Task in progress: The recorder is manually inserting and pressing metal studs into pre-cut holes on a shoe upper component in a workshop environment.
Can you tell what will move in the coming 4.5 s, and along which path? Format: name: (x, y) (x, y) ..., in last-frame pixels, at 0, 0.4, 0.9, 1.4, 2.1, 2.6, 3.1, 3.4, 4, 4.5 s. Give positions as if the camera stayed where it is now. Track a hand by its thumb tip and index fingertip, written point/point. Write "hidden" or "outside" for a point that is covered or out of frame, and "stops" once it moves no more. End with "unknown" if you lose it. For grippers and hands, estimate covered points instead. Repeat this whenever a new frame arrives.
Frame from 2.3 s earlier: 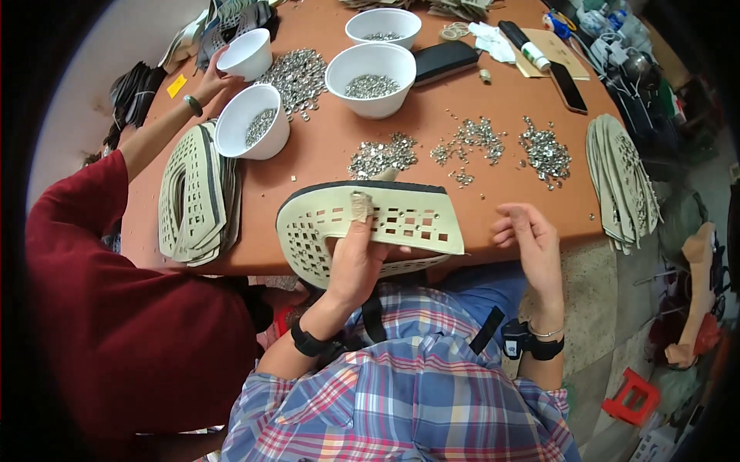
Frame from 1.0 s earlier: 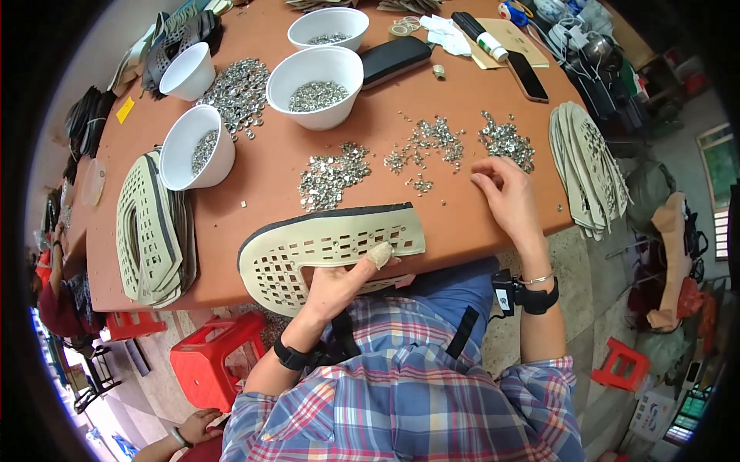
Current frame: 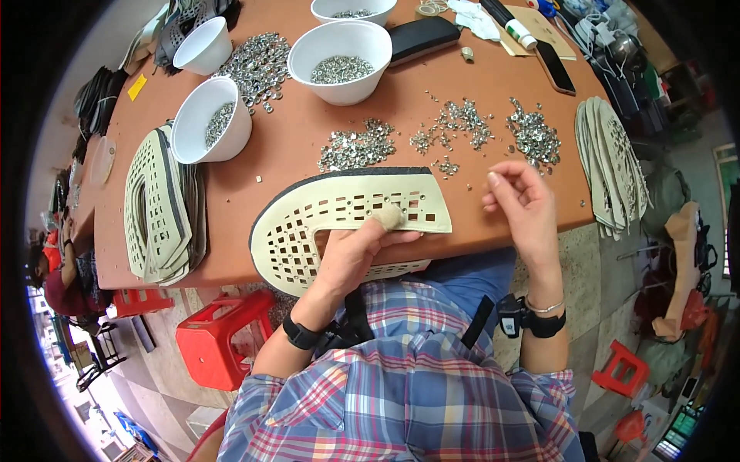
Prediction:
beige perforated shoe upper: (338, 208) (339, 218) (358, 233) (367, 264) (368, 284) (352, 323) (342, 312) (341, 279) (348, 297) (335, 321)
small silver stud: hidden (439, 222) (447, 241) hidden hidden hidden hidden hidden hidden hidden
small silver stud cap: (582, 203) (582, 203) (582, 203) (582, 203) (578, 205) (433, 285) (422, 288) (425, 288) (430, 287) (417, 291)
left hand: (381, 214)/(398, 195) (404, 233)/(402, 207) (422, 257)/(421, 225) (428, 264)/(438, 246) (427, 267)/(441, 255) (424, 314)/(417, 301) (411, 307)/(410, 291) (406, 269)/(413, 253) (413, 290)/(418, 280) (407, 313)/(397, 302)
right hand: (494, 179)/(492, 175) (443, 228)/(439, 215) (454, 248)/(458, 241) (464, 238)/(489, 220) (582, 207)/(583, 199) (444, 286)/(441, 277) (433, 288)/(430, 279) (441, 272)/(432, 259) (445, 286)/(441, 273) (428, 291)/(423, 281)

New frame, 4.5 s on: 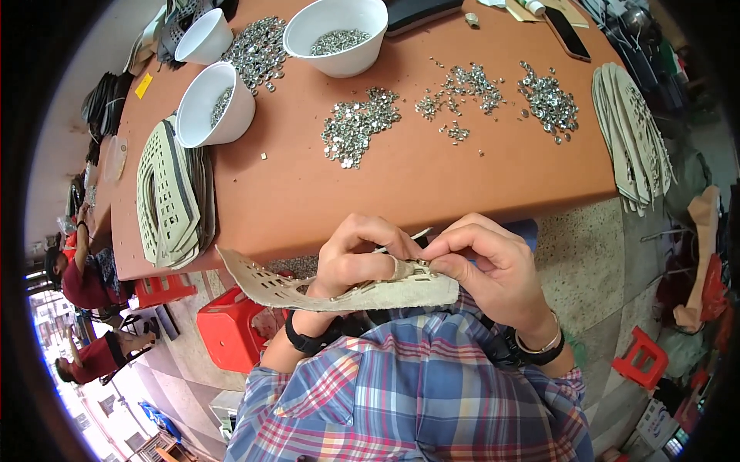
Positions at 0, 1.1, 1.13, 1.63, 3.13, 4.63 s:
beige perforated shoe upper: (335, 296) (334, 245) (332, 240) (334, 228) (396, 210) (417, 235)
left hand: (413, 287)/(401, 274) (416, 242)/(423, 217) (414, 238)/(421, 214) (389, 235)/(392, 213) (474, 236)/(480, 218) (474, 261)/(475, 221)
right hand: (435, 263)/(430, 252) (454, 243)/(437, 224) (457, 244)/(435, 220) (500, 180)/(495, 142) (501, 239)/(509, 226) (493, 236)/(519, 211)

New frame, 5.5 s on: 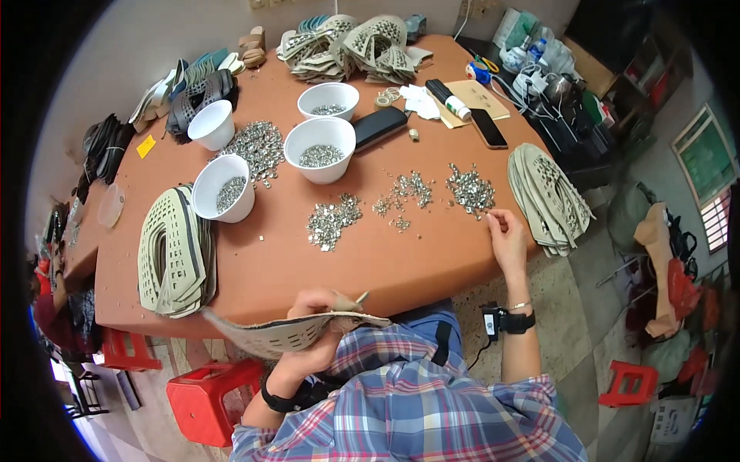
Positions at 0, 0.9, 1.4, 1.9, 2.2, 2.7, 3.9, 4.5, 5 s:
beige perforated shoe upper: (289, 334) (315, 363) (311, 344) (305, 322) (316, 296) (314, 288) (308, 319) (319, 321) (325, 351)
small silver stud cap: (487, 214) (377, 317) (371, 324) hidden hidden hidden hidden hidden hidden
left hand: (352, 321)/(343, 301) (370, 346)/(363, 340) (363, 341)/(359, 323) (357, 309)/(359, 295) (356, 296)/(356, 288) (339, 293)/(346, 283) (362, 305)/(357, 293) (363, 308)/(365, 297) (377, 334)/(374, 316)
right hand: (491, 217)/(492, 213) (386, 320)/(382, 311) (380, 325)/(376, 318) (440, 240)/(442, 230) (437, 210)/(441, 207) (429, 235)/(427, 233) (375, 292)/(392, 269) (455, 206)/(455, 203) (390, 284)/(383, 280)

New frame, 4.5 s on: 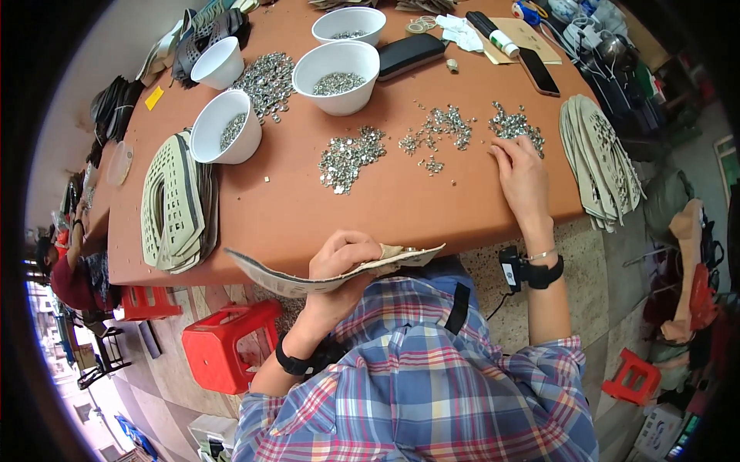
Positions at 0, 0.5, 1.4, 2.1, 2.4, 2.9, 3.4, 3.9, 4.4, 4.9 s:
beige perforated shoe upper: (324, 281) (326, 320) (329, 301) (333, 262) (324, 257) (316, 255) (300, 259) (322, 236) (329, 224) (327, 220)
small silver stud cap: hidden (402, 239) (382, 266) hidden hidden hidden hidden hidden hidden hidden
left hand: (379, 265)/(381, 254) (391, 303)/(389, 281) (381, 276)/(373, 245) (364, 272)/(360, 247) (352, 273)/(349, 249) (351, 262)/(350, 246) (337, 259)/(337, 235) (329, 252)/(351, 230) (354, 234)/(379, 225) (360, 236)/(382, 226)
right hand: (499, 149)/(500, 146) (413, 241)/(404, 235) (400, 269)/(390, 261) (467, 170)/(468, 154) (466, 136)/(465, 130) (480, 151)/(480, 144) (496, 152)/(497, 149) (499, 147)/(504, 145) (399, 229)/(396, 219) (398, 234)/(399, 224)

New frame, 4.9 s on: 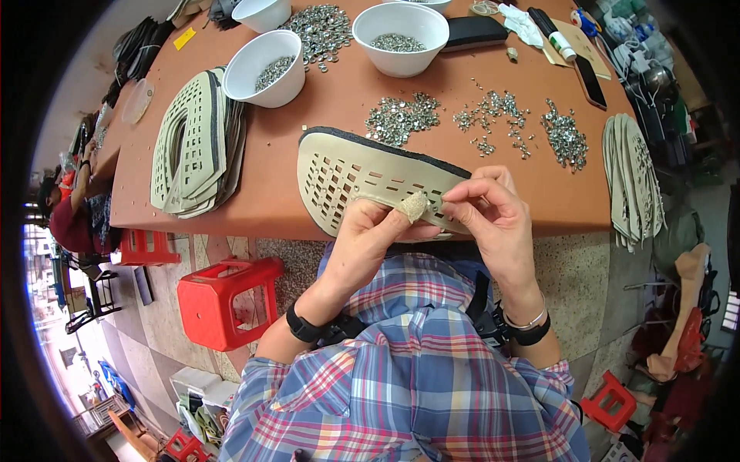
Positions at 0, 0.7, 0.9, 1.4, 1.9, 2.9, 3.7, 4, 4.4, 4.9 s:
beige perforated shoe upper: (372, 180) (371, 206) (357, 225) (381, 257) (375, 274) (360, 269) (361, 217) (371, 192) (379, 184) (373, 180)
small silver stud cap: hidden hidden hidden hidden (550, 108) (441, 251) hidden hidden hidden hidden
left hand: (408, 204)/(429, 198) (420, 233)/(420, 207) (414, 232)/(409, 212) (433, 246)/(434, 240) (433, 270)/(436, 250) (429, 261)/(419, 240) (399, 232)/(400, 212) (387, 208)/(410, 198) (412, 217)/(432, 195) (417, 219)/(431, 204)
right hand: (447, 209)/(450, 199) (468, 210)/(470, 187) (556, 153)/(557, 149) (545, 115)/(546, 114) (551, 118)/(550, 110) (451, 257)/(441, 240) (541, 162)/(545, 150) (535, 163)/(538, 164) (452, 217)/(448, 210) (451, 215)/(449, 211)

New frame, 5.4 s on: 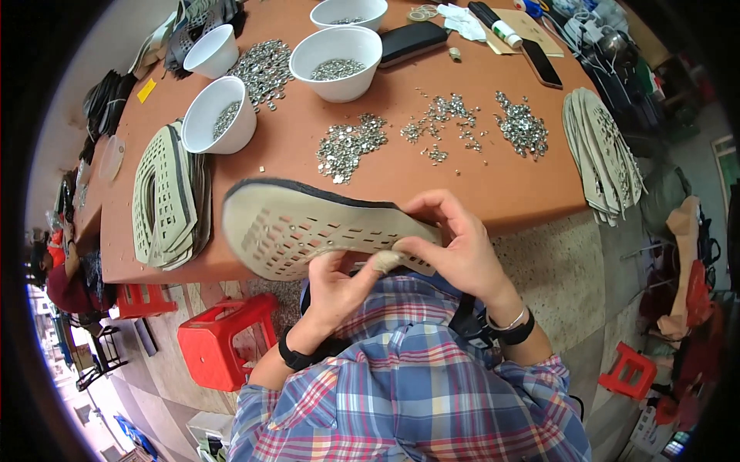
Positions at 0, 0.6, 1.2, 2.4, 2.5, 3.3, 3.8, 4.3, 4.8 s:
beige perforated shoe upper: (321, 228) (318, 317) (322, 321) (311, 286) (311, 285) (329, 232) (328, 214) (369, 201) (394, 163)
small silver stud cap: hidden (524, 153) (394, 271) (390, 265) (390, 265) hidden hidden hidden hidden
left hand: (387, 260)/(385, 234) (389, 289)/(375, 274) (396, 294)/(371, 281) (385, 279)/(372, 266) (386, 277)/(373, 263) (362, 252)/(365, 237) (342, 235)/(351, 217) (374, 262)/(389, 229) (381, 199)/(390, 177)
right hand: (403, 239)/(410, 210) (530, 155)/(533, 154) (404, 270)/(399, 264) (402, 263)/(396, 258) (403, 264)/(398, 258) (495, 154)/(494, 143) (479, 157)/(474, 150) (425, 228)/(423, 217) (503, 218)/(511, 198)

